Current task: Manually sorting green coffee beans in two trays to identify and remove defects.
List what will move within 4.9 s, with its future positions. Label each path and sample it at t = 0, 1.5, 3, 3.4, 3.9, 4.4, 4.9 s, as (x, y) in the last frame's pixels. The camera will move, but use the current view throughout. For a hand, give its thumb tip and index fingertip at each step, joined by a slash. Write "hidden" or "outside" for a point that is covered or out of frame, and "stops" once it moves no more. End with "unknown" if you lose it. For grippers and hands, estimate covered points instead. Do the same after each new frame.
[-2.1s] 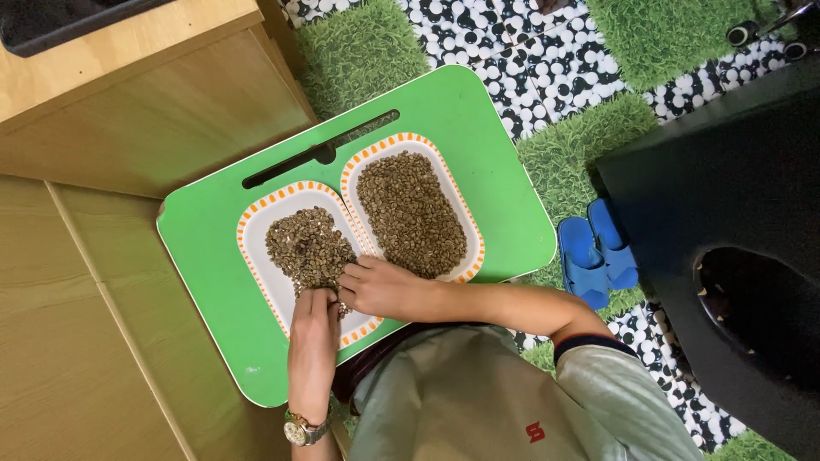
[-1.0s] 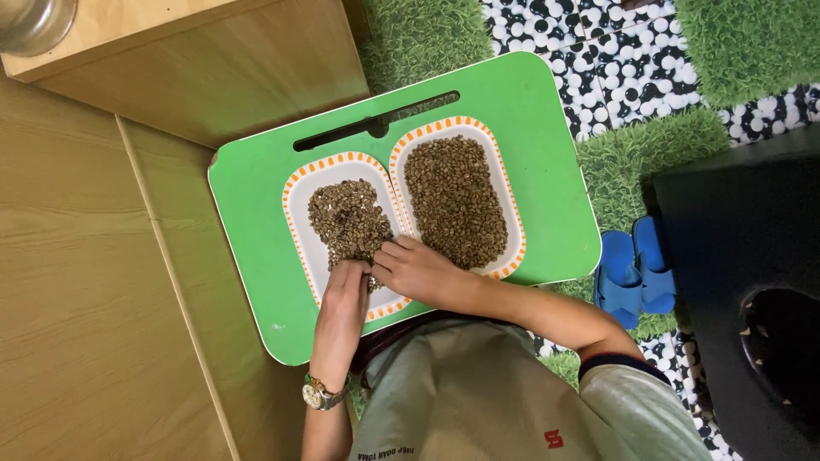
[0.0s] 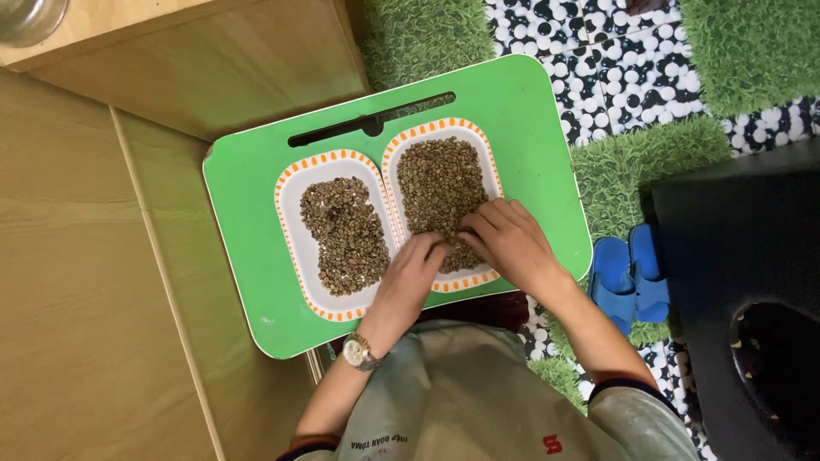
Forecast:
left hand: (437, 260)/(447, 247) (356, 290)/(347, 289) (344, 268)/(349, 259) (331, 262)/(326, 253) (327, 264)/(329, 253) (423, 258)/(428, 257) (430, 251)/(457, 240)
right hand: (461, 232)/(464, 223) (368, 283)/(371, 277) (450, 261)/(448, 254) (445, 267)/(441, 256) (439, 266)/(437, 256) (427, 259)/(431, 253) (461, 249)/(464, 246)

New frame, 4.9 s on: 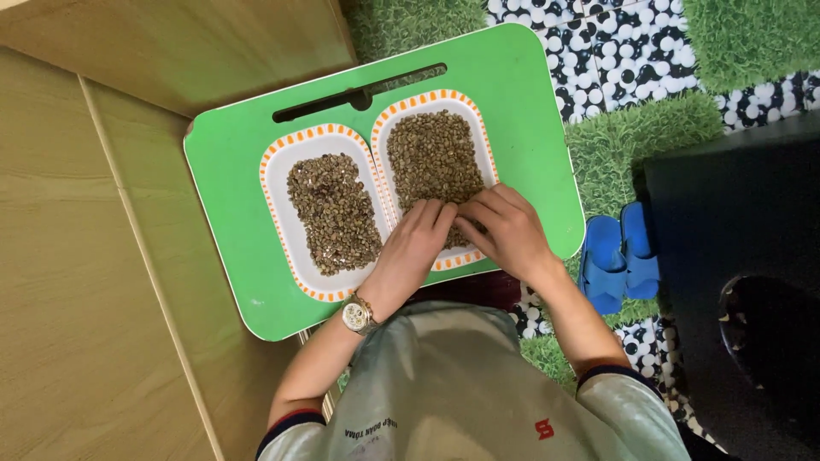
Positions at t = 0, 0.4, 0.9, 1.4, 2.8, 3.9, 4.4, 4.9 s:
left hand: (426, 220)/(454, 207) (405, 227)/(393, 212) (355, 276)/(342, 270) (342, 267)/(344, 264) (345, 264)/(347, 263) (428, 234)/(422, 235) (439, 237)/(428, 239) (341, 260)/(325, 253)
right hand: (458, 217)/(462, 214) (445, 216)/(452, 210) (362, 265)/(366, 255) (372, 261)/(373, 251) (362, 255)/(369, 256) (442, 218)/(442, 220) (454, 212)/(465, 209) (367, 249)/(379, 236)

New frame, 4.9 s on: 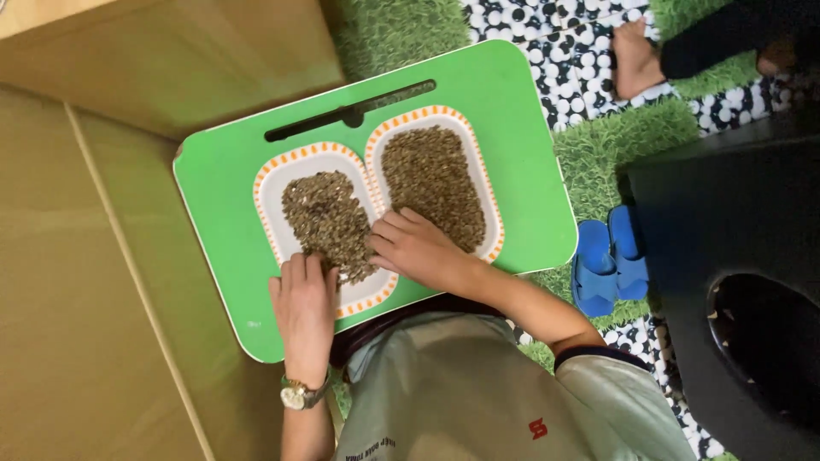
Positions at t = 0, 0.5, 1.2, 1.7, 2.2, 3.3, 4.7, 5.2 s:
left hand: (339, 269)/(323, 264) (341, 268)/(332, 272) (337, 279)/(332, 274) (343, 268)/(339, 264) (340, 269)/(338, 262) (425, 247)/(419, 245) (456, 246)/(442, 241) (351, 288)/(334, 278)
right hand: (366, 257)/(377, 244) (362, 274)/(363, 254) (355, 275)/(354, 265) (353, 260)/(360, 256) (355, 253)/(358, 253) (435, 231)/(442, 230) (455, 228)/(458, 225) (362, 279)/(364, 264)

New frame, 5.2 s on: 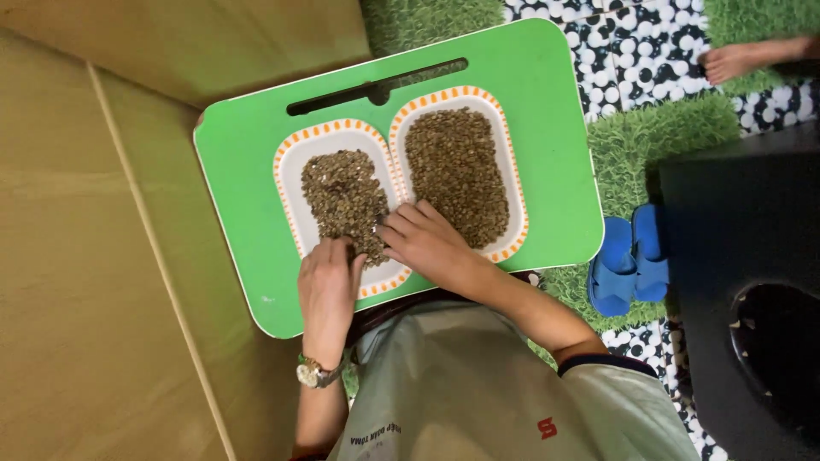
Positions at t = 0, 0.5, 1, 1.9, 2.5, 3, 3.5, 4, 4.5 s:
small pile of mixed green and dark coffee beans: (346, 204) (346, 204) (346, 204) (346, 204) (346, 204) (339, 218) (340, 212) (325, 185) (326, 182)
left hand: (366, 256)/(351, 244) (362, 252)/(356, 254) (356, 256)/(353, 254) (422, 242)/(429, 237) (332, 224)/(332, 218) (303, 195)/(304, 168) (302, 189)/(309, 169) (308, 194)/(313, 186) (332, 193)/(333, 191)
right hand: (379, 248)/(383, 232) (373, 248)/(378, 242) (373, 247)/(368, 241) (443, 218)/(443, 214) (440, 221)/(442, 217) (436, 230)/(440, 218) (641, 198)/(627, 175) (373, 244)/(371, 229) (363, 207)/(358, 184)

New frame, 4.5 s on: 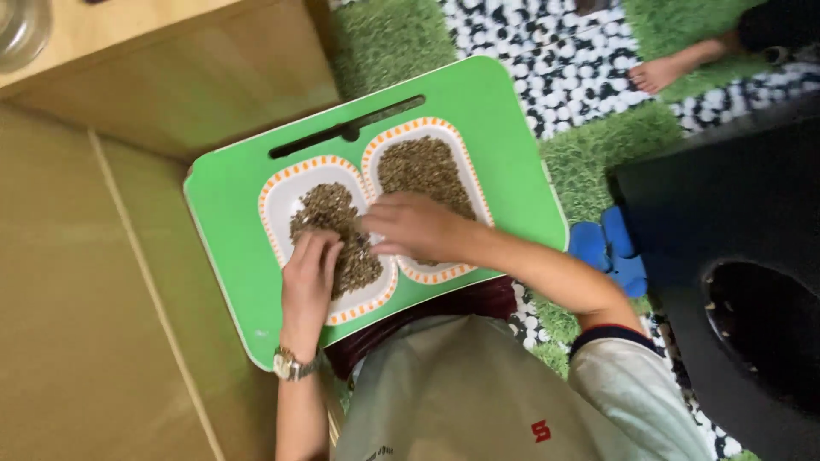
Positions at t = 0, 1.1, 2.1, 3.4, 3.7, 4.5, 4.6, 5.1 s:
small pile of mixed green and dark coffee beans: (336, 233) (298, 224) stops
left hand: (341, 239)/(342, 238) (430, 243)/(431, 236) (289, 226)/(285, 218) (298, 205)/(288, 201) (341, 203)/(337, 203) (403, 200)/(394, 206) (402, 195)/(395, 203) (346, 211)/(338, 196)
right hand: (369, 249)/(363, 229) (456, 230)/(452, 221) (311, 218)/(301, 211) (297, 196)/(298, 188) (337, 198)/(346, 193) (432, 201)/(430, 195) (428, 195)/(427, 190) (425, 155)/(428, 156)

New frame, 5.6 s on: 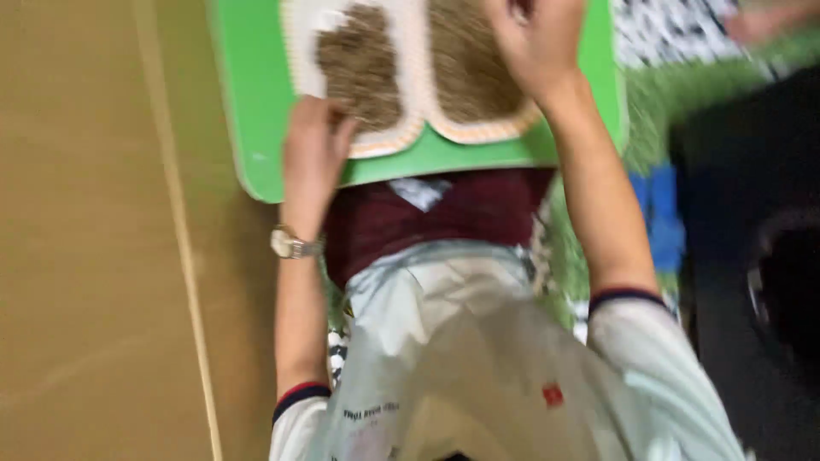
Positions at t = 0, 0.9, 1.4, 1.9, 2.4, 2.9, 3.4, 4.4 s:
left hand: (352, 122)/(341, 106) (349, 131)/(333, 122) (356, 108)/(349, 98) (360, 125)/(361, 123) (457, 149)/(449, 143) (461, 187)/(452, 156) (371, 164)/(365, 151) (378, 141)/(379, 140)

